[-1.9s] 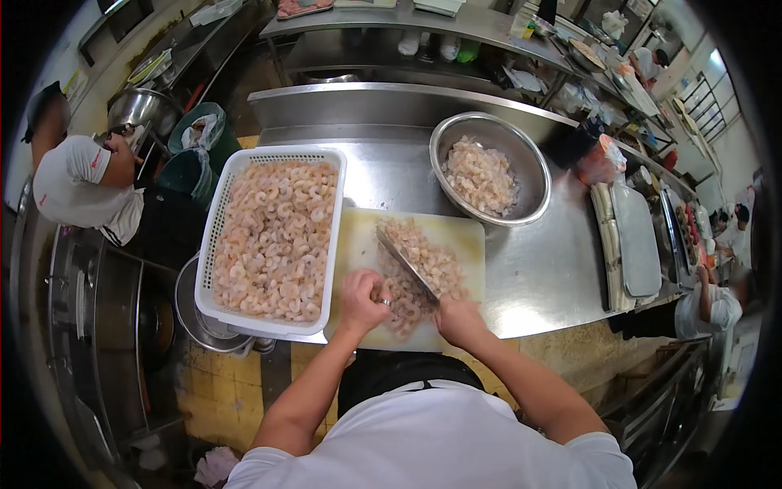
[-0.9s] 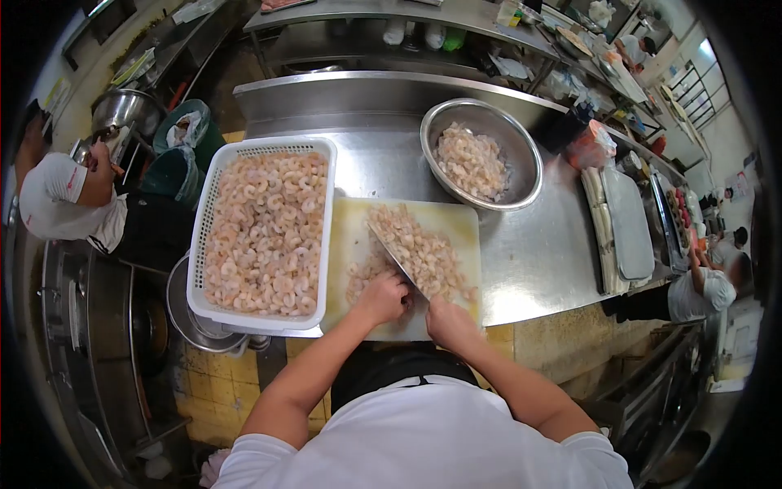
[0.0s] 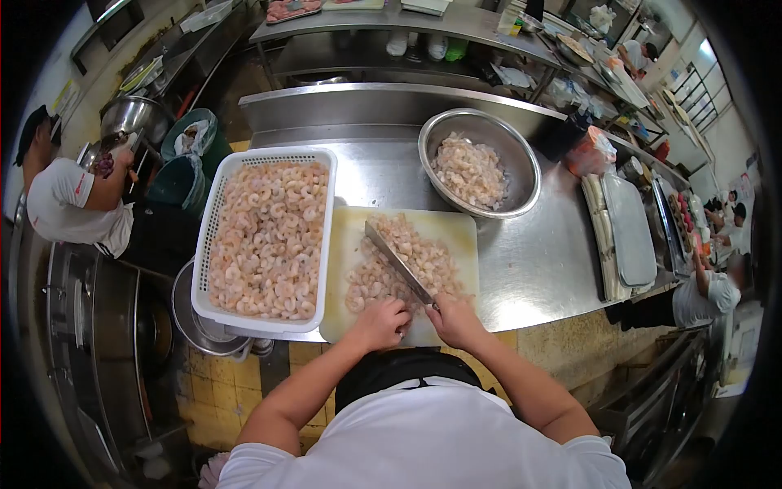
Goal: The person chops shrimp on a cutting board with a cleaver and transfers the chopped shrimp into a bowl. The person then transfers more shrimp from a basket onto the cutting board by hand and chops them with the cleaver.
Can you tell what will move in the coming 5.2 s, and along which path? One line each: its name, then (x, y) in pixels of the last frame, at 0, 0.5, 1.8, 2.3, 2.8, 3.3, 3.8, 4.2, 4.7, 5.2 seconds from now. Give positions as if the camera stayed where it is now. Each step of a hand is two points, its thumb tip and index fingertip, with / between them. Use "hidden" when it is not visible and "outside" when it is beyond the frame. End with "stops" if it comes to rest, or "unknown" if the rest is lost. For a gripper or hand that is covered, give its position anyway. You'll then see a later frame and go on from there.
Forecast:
steel cleaver: (401, 264) (399, 265) (420, 288) (391, 261) (400, 277) (407, 287) (402, 279) (387, 260) (379, 255) (415, 268)
left hand: (400, 328)/(404, 321) (395, 316)/(402, 307) (382, 274)/(381, 271) (383, 280)/(382, 275) (381, 281)/(382, 276) (390, 300)/(388, 294) (391, 299)/(388, 289) (386, 297)/(384, 289) (390, 298)/(388, 291) (369, 251)/(365, 240)
right hand: (428, 310)/(437, 303) (428, 311)/(437, 311) (454, 333)/(456, 328) (426, 305)/(427, 298) (436, 319)/(435, 312) (451, 333)/(450, 325) (441, 321)/(440, 312) (423, 300)/(424, 292) (415, 297)/(414, 291) (445, 310)/(452, 308)

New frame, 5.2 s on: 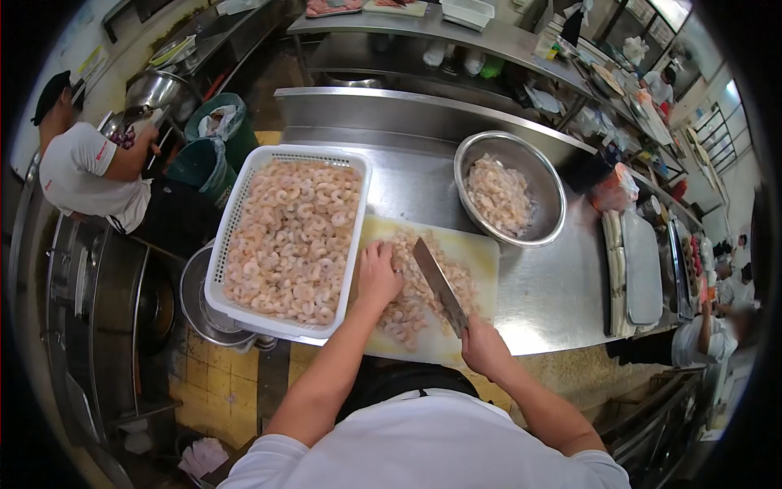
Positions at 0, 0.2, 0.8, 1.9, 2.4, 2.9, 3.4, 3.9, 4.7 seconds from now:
steel cleaver: (440, 287) (438, 288) (405, 271) (439, 291) (430, 305) (428, 306) (425, 293) (412, 288) (418, 298)
left hand: (395, 265)/(391, 253) (400, 286)/(400, 273) (403, 293)/(402, 289) (408, 333)/(406, 315) (410, 337)/(415, 327) (412, 310)/(411, 300) (406, 314)/(404, 305) (405, 319)/(403, 312) (408, 315)/(404, 312)
right hand: (464, 332)/(470, 331) (459, 330)/(468, 326) (436, 316)/(437, 310) (465, 334)/(471, 328) (454, 346)/(463, 345) (456, 353)/(459, 350) (448, 336)/(456, 333) (436, 332)/(440, 328) (439, 347)/(449, 348)

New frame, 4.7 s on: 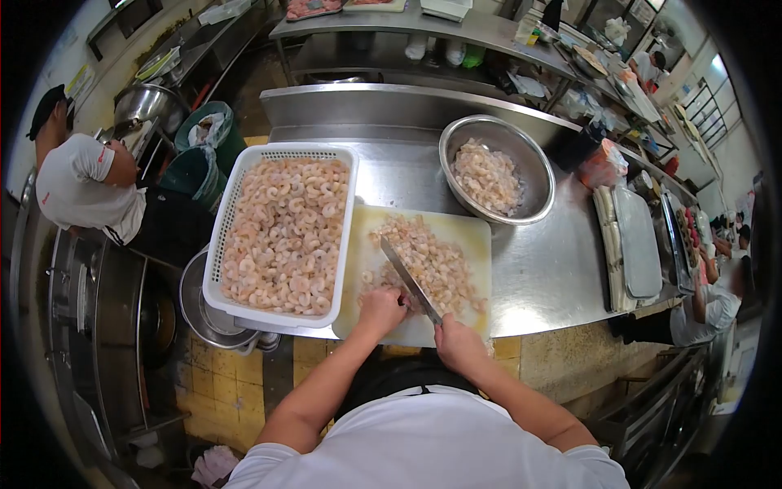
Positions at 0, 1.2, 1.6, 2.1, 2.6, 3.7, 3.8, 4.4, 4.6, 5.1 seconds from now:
steel cleaver: (412, 281) (405, 270) (395, 251) (417, 269) (426, 259) (422, 295) (419, 294) (429, 283) (429, 288) (401, 266)
left hand: (404, 300)/(400, 297) (392, 273)/(387, 266) (396, 279)/(393, 273) (418, 305)/(418, 298) (416, 300)/(417, 295) (411, 313)/(410, 307) (411, 311)/(410, 306) (407, 302)/(404, 289) (409, 301)/(406, 289) (402, 314)/(401, 303)
right hand: (437, 328)/(447, 328) (429, 313)/(440, 308) (423, 294)/(433, 295) (443, 320)/(451, 318) (447, 312)/(457, 316) (452, 340)/(460, 340) (449, 339)/(457, 339) (457, 331)/(465, 333) (456, 334)/(465, 336) (429, 312)/(437, 311)

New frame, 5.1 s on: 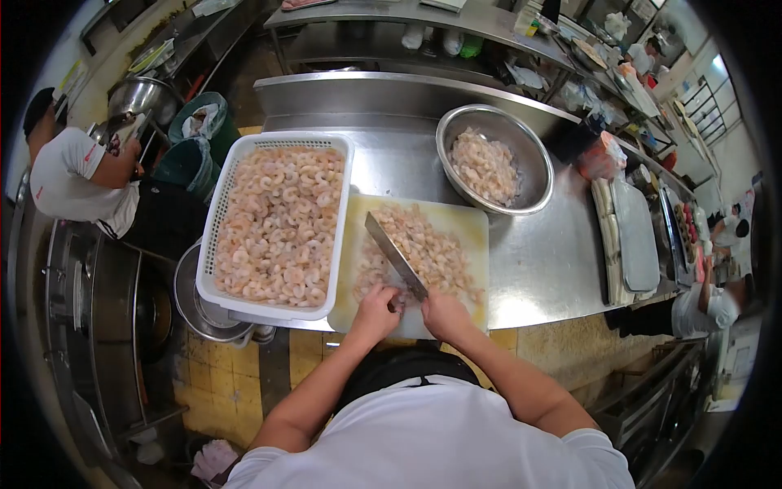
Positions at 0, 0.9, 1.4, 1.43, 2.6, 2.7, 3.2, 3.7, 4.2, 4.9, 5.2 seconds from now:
steel cleaver: (397, 257) (412, 274) (394, 257) (396, 256) (394, 261) (398, 255) (407, 266) (413, 262) (455, 265) (404, 280) (402, 276)
left hand: (398, 305)/(397, 294) (395, 294)/(392, 286) (397, 293)/(396, 286) (397, 293)/(396, 286) (398, 296)/(401, 293) (400, 296)/(401, 292) (383, 297)/(376, 278) (385, 292)/(378, 273) (378, 271)/(381, 255) (386, 288)/(387, 282) (385, 287)/(385, 284)
right hand: (426, 303)/(434, 302) (440, 325)/(448, 325) (421, 301)/(429, 301) (423, 301)/(431, 301) (422, 307)/(430, 306) (428, 299)/(436, 299) (436, 309)/(443, 308) (438, 309)/(444, 311) (473, 319)/(478, 323) (440, 323)/(449, 324) (438, 321)/(449, 322)

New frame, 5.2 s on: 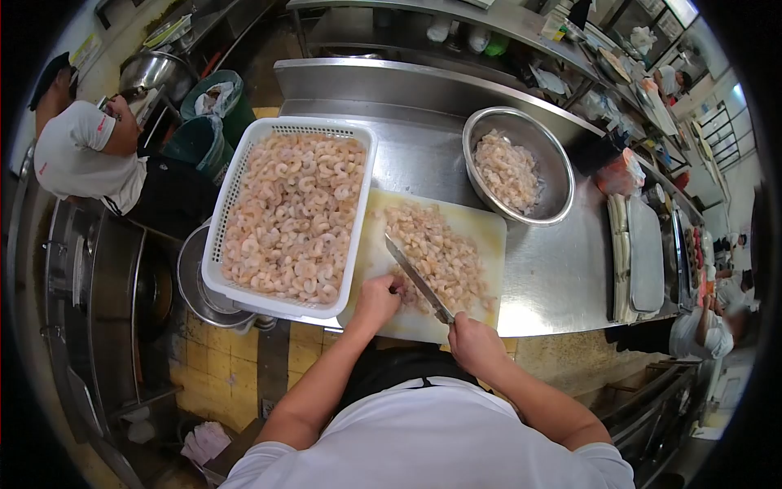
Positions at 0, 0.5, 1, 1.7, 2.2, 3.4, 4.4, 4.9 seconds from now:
steel cleaver: (419, 280) (401, 261) (430, 263) (415, 271) (416, 262) (416, 278) (417, 275) (412, 280)
left hand: (398, 288)/(399, 284) (402, 287)/(402, 282) (398, 306)/(396, 294) (403, 302)/(403, 291) (407, 299)/(405, 288) (404, 298)/(402, 293) stops
right hand: (451, 329)/(462, 331) (432, 307)/(440, 306) (463, 316)/(469, 315) (442, 315)/(444, 309) (443, 321)/(450, 320) (447, 336)/(457, 341) (448, 338)/(456, 342) (441, 342)/(451, 347)

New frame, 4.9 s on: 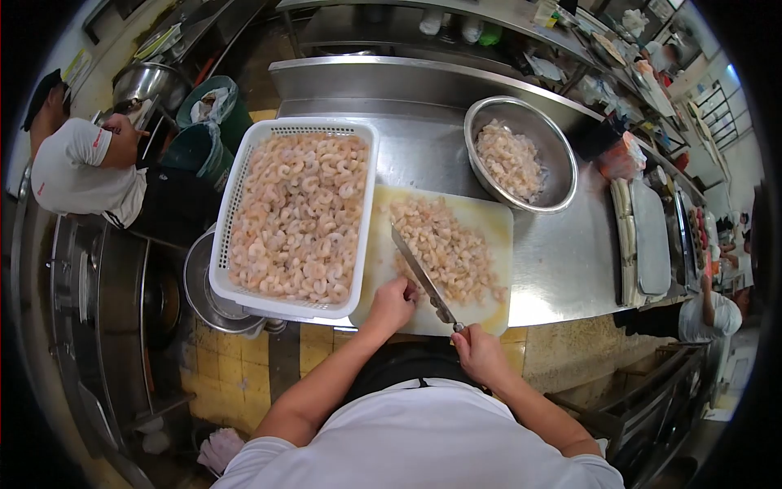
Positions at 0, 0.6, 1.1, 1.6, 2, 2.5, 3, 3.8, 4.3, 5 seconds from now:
steel cleaver: (423, 275) (426, 256) (415, 244) (468, 240) (476, 253) (486, 249) (442, 258) (430, 272) (413, 248) (404, 246)
left hand: (411, 294)/(410, 291) (405, 284)/(399, 268) (415, 289)/(412, 271) (417, 255)/(413, 244) (416, 240)/(415, 238) (412, 258)/(415, 253) (403, 261)/(402, 253) (407, 277)/(406, 271) stops
right hand: (455, 335)/(465, 339) (458, 322)/(465, 324) (442, 299)/(450, 302) (489, 311)/(493, 317) (498, 321)/(501, 328) (506, 319)/(508, 325) (469, 314)/(477, 317) (467, 328)/(477, 330) (442, 301)/(453, 303) (434, 300)/(446, 303)

